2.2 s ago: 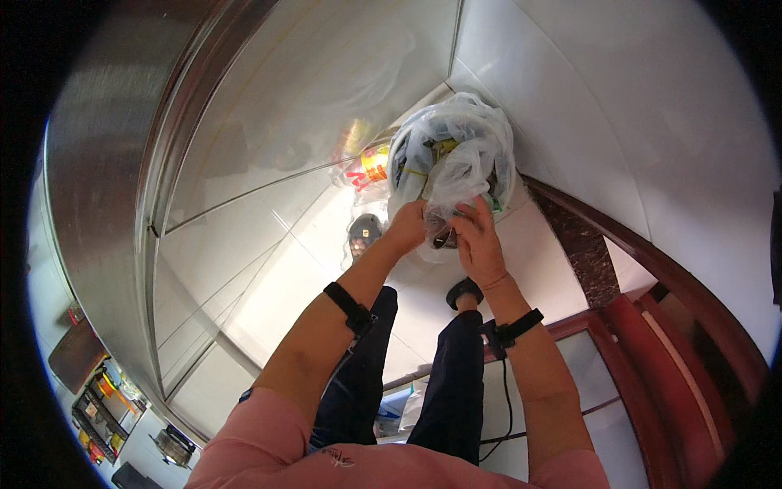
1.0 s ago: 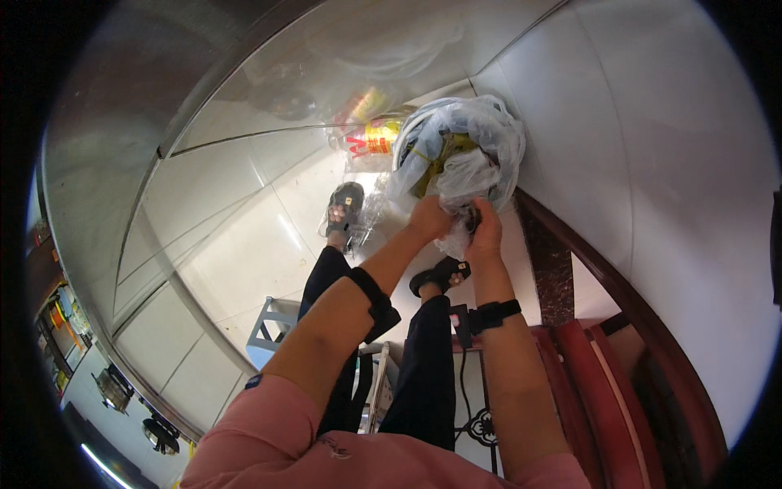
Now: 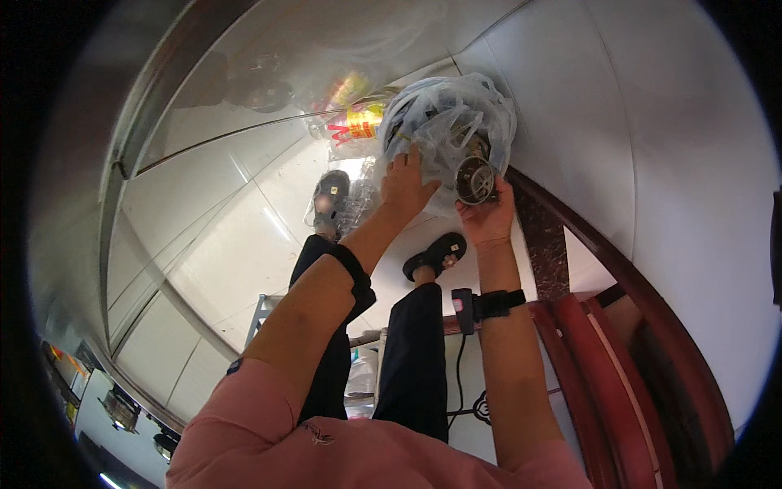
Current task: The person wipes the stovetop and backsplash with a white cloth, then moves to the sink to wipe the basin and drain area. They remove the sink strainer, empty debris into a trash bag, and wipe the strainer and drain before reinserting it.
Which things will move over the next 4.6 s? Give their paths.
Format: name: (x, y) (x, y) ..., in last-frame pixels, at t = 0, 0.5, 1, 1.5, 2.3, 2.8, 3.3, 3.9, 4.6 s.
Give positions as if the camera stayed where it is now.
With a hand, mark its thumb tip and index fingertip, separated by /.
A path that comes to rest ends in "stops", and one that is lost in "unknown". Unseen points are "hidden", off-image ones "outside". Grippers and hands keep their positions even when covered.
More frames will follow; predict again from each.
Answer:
metal sink strainer basket: (475, 181) (461, 195) (470, 187) (458, 199) (459, 201) (469, 189) (505, 241) (198, 413) hidden
thin translucent plastic bag: (437, 144) (447, 142) (436, 135) (451, 151) (461, 166) (445, 147) (456, 151) (456, 151) hidden
left hand: (429, 179)/(420, 166) (446, 188)/(437, 175) (439, 176)/(434, 169) (439, 186)/(437, 180) (442, 189)/(443, 180) (437, 172)/(434, 166) (450, 203)/(440, 170) (207, 457)/(138, 374) unknown
right hand: (502, 182)/(484, 175) (473, 176)/(462, 175) (489, 178)/(469, 181) (478, 178)/(463, 185) (475, 174)/(461, 180) (491, 178)/(472, 179) (539, 243)/(514, 219) (200, 370)/(179, 354) unknown

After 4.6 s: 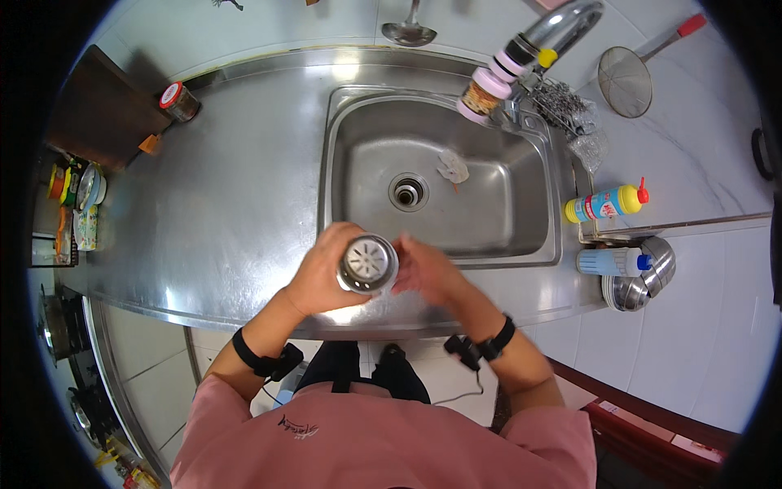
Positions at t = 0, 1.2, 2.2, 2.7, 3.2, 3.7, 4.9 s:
metal sink strainer basket: (368, 264) (304, 219) (308, 222) stops
crumpled white wipe: (452, 167) (423, 190) (403, 196) (403, 196) (403, 200) (407, 211) (406, 188)
left hand: (370, 292)/(366, 236) (317, 235)/(294, 206) (321, 239)/(299, 205) stops
right hand: (411, 233)/(391, 245) (423, 180)/(428, 176) (424, 205)/(421, 204) (414, 210)/(414, 209) (404, 205)/(400, 204) (416, 212)/(412, 212) (414, 198)/(408, 191)

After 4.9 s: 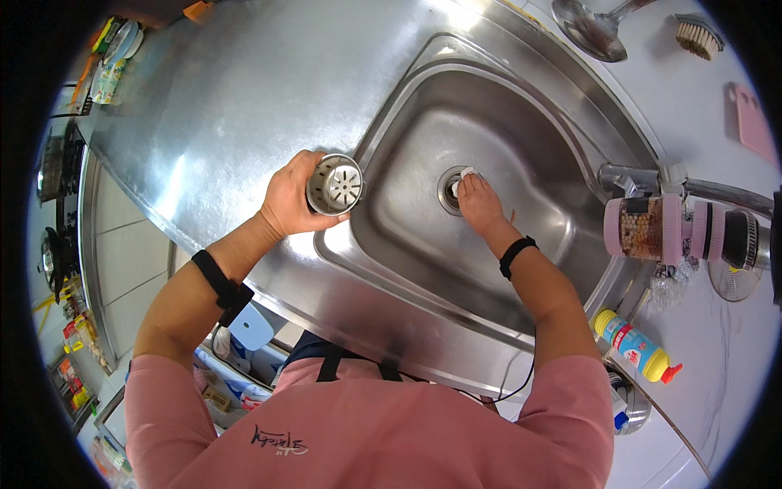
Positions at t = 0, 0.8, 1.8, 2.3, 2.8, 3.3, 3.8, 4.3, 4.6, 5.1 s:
crumpled white wipe: (463, 180) (454, 188) (448, 178) (470, 177) (472, 198) (445, 200) (468, 189) (463, 188) (460, 188) (455, 188)
right hand: (465, 196)/(464, 183) (454, 190)/(458, 185) (456, 198)/(444, 188) (482, 179)/(475, 171) (489, 209)/(488, 209) (449, 201)/(452, 205) (484, 193)/(485, 193) (457, 203)/(458, 201) (466, 202)/(466, 201) (451, 188)/(448, 186)

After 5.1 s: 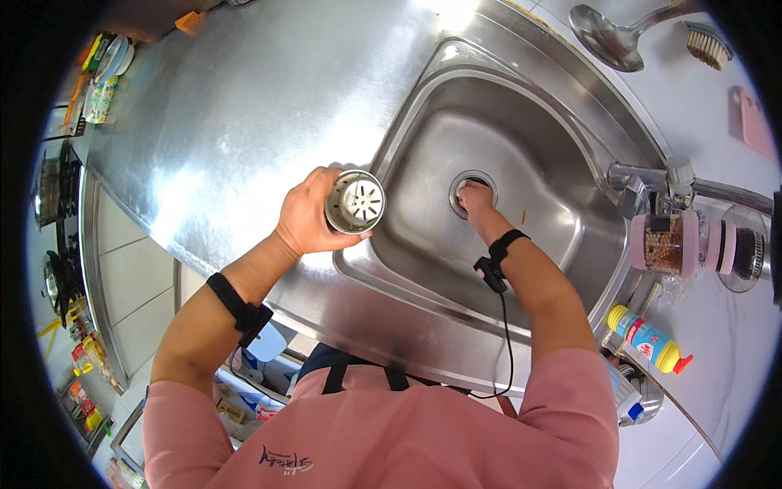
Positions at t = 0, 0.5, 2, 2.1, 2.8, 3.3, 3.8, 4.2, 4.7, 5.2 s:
metal sink strainer basket: (356, 202) (356, 201) (374, 184) (383, 187) (496, 223) (498, 225) (508, 234) (496, 237) (493, 233) (487, 242)
crumpled white wipe: (463, 191) (467, 190) (489, 211) (488, 211) (535, 230) (524, 223) (543, 228) (523, 251) stops
left hand: (362, 232)/(345, 173) (362, 230)/(343, 172) (392, 211)/(368, 169) (403, 214)/(380, 172) (500, 214)/(504, 214) (503, 226)/(497, 213) (504, 217)/(488, 238) (509, 224)/(481, 238) (500, 224)/(474, 238) (473, 194)/(490, 234)
right hand: (459, 190)/(456, 189) (479, 198)/(479, 195) (505, 214)/(496, 211) (506, 217)/(496, 211) (529, 252)/(536, 225) (538, 226)/(532, 215) (545, 230)/(544, 219) (533, 247)/(533, 237) (531, 243)/(533, 238) (531, 240)/(527, 222)

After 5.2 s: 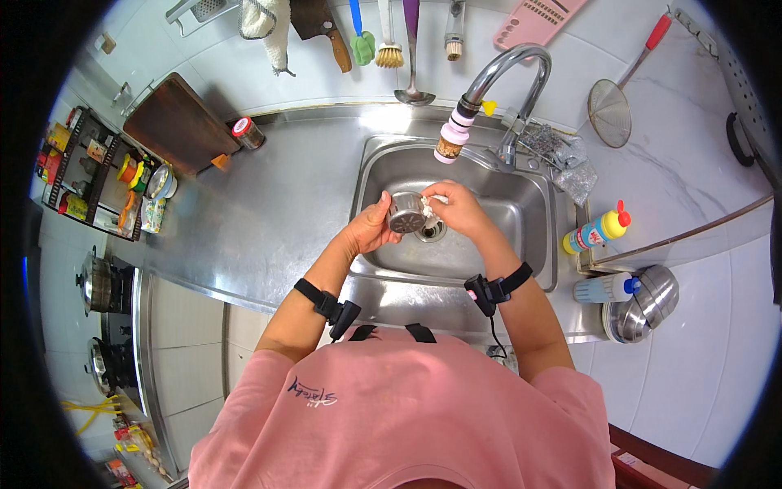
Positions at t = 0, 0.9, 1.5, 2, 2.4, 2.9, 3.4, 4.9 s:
metal sink strainer basket: (407, 213) (416, 209) (402, 211) (406, 212) (408, 210) (407, 222) (413, 224) (412, 230)
crumpled white wipe: (429, 209) (433, 196) (426, 221) (427, 206) (434, 202) (414, 216) (423, 220) (420, 217)
left hand: (382, 188)/(411, 213) (397, 195)/(404, 217) (383, 200)/(399, 203) (397, 204)/(403, 217) (396, 205)/(403, 212) (408, 213)/(399, 230) (412, 217)/(403, 234) (408, 226)/(414, 229)

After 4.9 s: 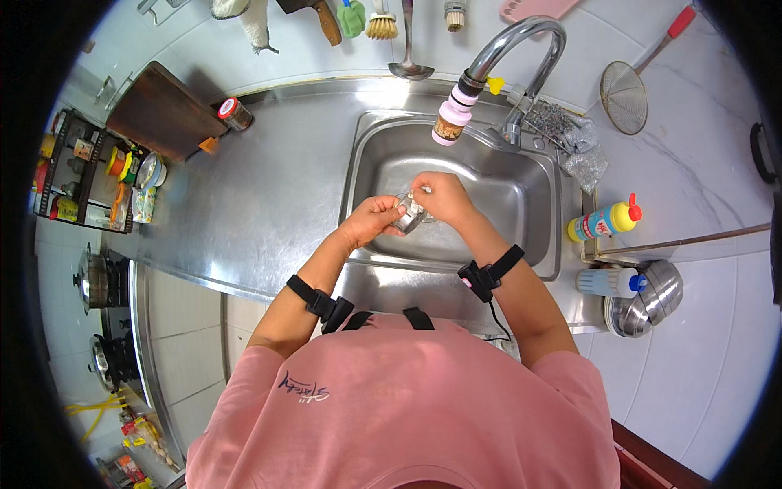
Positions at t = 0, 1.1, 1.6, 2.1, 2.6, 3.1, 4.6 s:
metal sink strainer basket: (408, 214) (405, 225) (412, 202) (415, 220) (415, 221) (414, 221) (398, 180)
crumpled white wipe: (417, 200) (403, 212) (427, 191) (419, 200) (416, 207) (415, 210) (421, 194)
left hand: (404, 210)/(410, 213) (407, 220)/(416, 212) (393, 205)/(409, 194) (406, 221)/(420, 208) (406, 218)/(417, 202) (407, 218)/(417, 205) (374, 177)/(382, 174)
right hand: (414, 193)/(415, 191) (408, 214)/(400, 208) (427, 185)/(422, 180) (418, 200)/(413, 192) (413, 203)/(410, 197) (414, 206)/(413, 200) (424, 198)/(420, 187)

